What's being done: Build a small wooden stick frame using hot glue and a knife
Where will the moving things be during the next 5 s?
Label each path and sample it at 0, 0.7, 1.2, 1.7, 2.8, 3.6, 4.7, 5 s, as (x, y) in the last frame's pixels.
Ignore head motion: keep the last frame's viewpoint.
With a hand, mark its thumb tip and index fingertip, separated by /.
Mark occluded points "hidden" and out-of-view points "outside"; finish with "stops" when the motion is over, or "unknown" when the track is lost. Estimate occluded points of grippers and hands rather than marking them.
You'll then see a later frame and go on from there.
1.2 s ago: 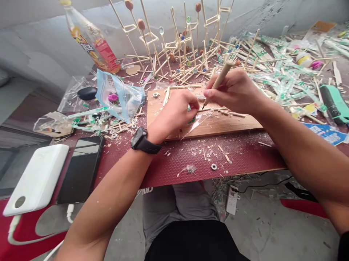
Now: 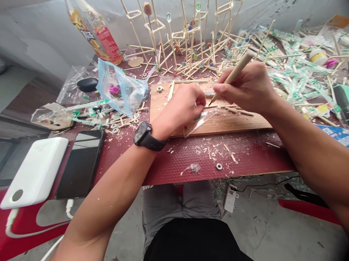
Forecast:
beige pen-shaped craft tool: (232, 77) (232, 77) (233, 78) (233, 76) (231, 76) (232, 78) (220, 86) (227, 81)
left hand: (199, 105)/(204, 110) (198, 106)/(205, 111) (198, 106)/(205, 111) (196, 107)/(204, 112) (199, 106)/(205, 110) (199, 105)/(204, 111) outside/(264, 23) outside/(316, 38)
right hand: (215, 88)/(217, 94) (214, 89)/(217, 96) (213, 89)/(218, 96) (207, 89)/(218, 94) (208, 93)/(218, 96) (213, 91)/(220, 96) (208, 93)/(217, 98) (209, 93)/(212, 95)

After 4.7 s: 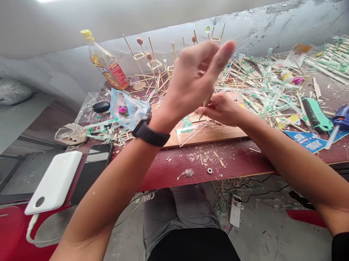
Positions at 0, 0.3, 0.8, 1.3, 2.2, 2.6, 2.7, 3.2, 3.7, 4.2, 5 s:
beige pen-shaped craft tool: (205, 106) (209, 103) (216, 98) (224, 91) hidden hidden hidden hidden hidden hidden hidden
short thin wooden stick: (198, 121) (198, 121) (198, 121) (198, 121) (194, 112) (193, 121) (194, 121) stops
left hand: (230, 48)/(220, 75) (286, 60)/(256, 80) (275, 99)/(248, 109) (210, 52)/(218, 61) (185, 109)/(191, 105) (189, 117)/(194, 114) (190, 119)/(194, 116) (190, 121)/(196, 118) (188, 121)/(193, 125) (188, 120)/(195, 124) (189, 118)/(195, 120)

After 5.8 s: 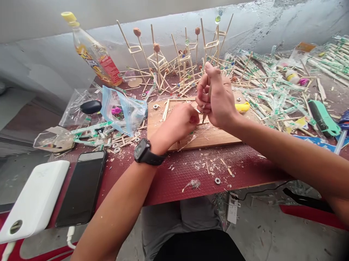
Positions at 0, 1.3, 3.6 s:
beige pen-shaped craft tool: (207, 102) (207, 112) hidden
left hand: (192, 123)/(195, 128) (192, 123)/(198, 124) (240, 89)/(220, 102)
right hand: (181, 69)/(191, 99) (213, 59)/(206, 102) (191, 88)/(192, 94)

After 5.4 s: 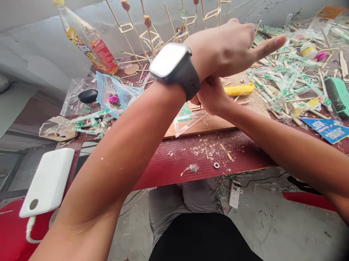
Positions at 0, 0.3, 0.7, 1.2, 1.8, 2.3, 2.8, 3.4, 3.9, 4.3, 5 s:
short thin wooden stick: hidden hidden hidden (205, 98) (202, 100) (192, 94) (190, 89) (188, 87) (189, 88) (189, 86) (192, 96)
left hand: (285, 40)/(232, 66) (289, 38)/(245, 53) (279, 53)/(249, 55) (197, 100)/(200, 102) (190, 97)/(196, 105) (184, 92)/(188, 98) (184, 92)/(188, 98) (181, 92)/(189, 97) (181, 94)/(185, 97) (185, 94)/(187, 100) (187, 101)/(191, 110)
right hand: (178, 69)/(198, 87) (180, 69)/(198, 88) (182, 66)/(199, 89) (205, 53)/(234, 72) (198, 75)/(223, 82) (194, 94)/(201, 101) (192, 93)/(200, 102) (194, 93)/(196, 89) (195, 94)/(195, 90) (194, 89)/(196, 91) (196, 97)/(203, 105)

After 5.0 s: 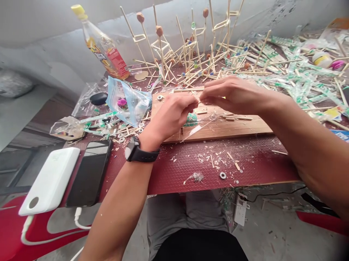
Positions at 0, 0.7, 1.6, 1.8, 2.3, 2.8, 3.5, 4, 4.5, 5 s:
short thin wooden stick: (198, 101) (201, 99) (205, 98) (202, 96) (204, 97) (204, 97) (196, 87) (198, 87) (199, 85) (197, 88)
left hand: (193, 105)/(197, 115) (198, 105)/(199, 110) (194, 105)/(198, 109) (198, 99)/(202, 101) (208, 102)/(206, 106) (208, 102)/(206, 104) (190, 85)/(185, 77) (200, 89)/(196, 88) (206, 85)/(199, 91) (208, 89)/(199, 95)
right hand: (203, 102)/(210, 110) (206, 100)/(209, 99) (209, 97)/(214, 98) (205, 100)/(210, 101) (201, 99)/(207, 101) (201, 101)/(207, 99) (198, 93)/(200, 91) (198, 87)/(201, 90) stops

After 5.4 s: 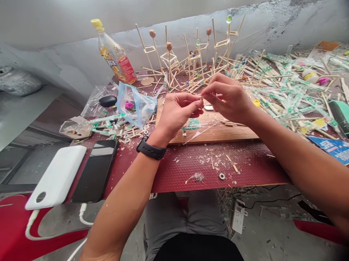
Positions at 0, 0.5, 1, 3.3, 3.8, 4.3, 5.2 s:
short thin wooden stick: (201, 98) (200, 99) (201, 106) hidden hidden hidden hidden
blue hot glue gun: hidden hidden hidden outside outside outside (245, 94)
left hand: (212, 99)/(203, 103) (209, 96)/(201, 104) (206, 96)/(201, 105) (192, 111)/(197, 116) (193, 108)/(199, 108) (199, 104)/(200, 103) (201, 103)/(200, 103)
right hand: (201, 97)/(203, 100) (201, 100)/(201, 101) (208, 83)/(208, 87) outside outside unknown

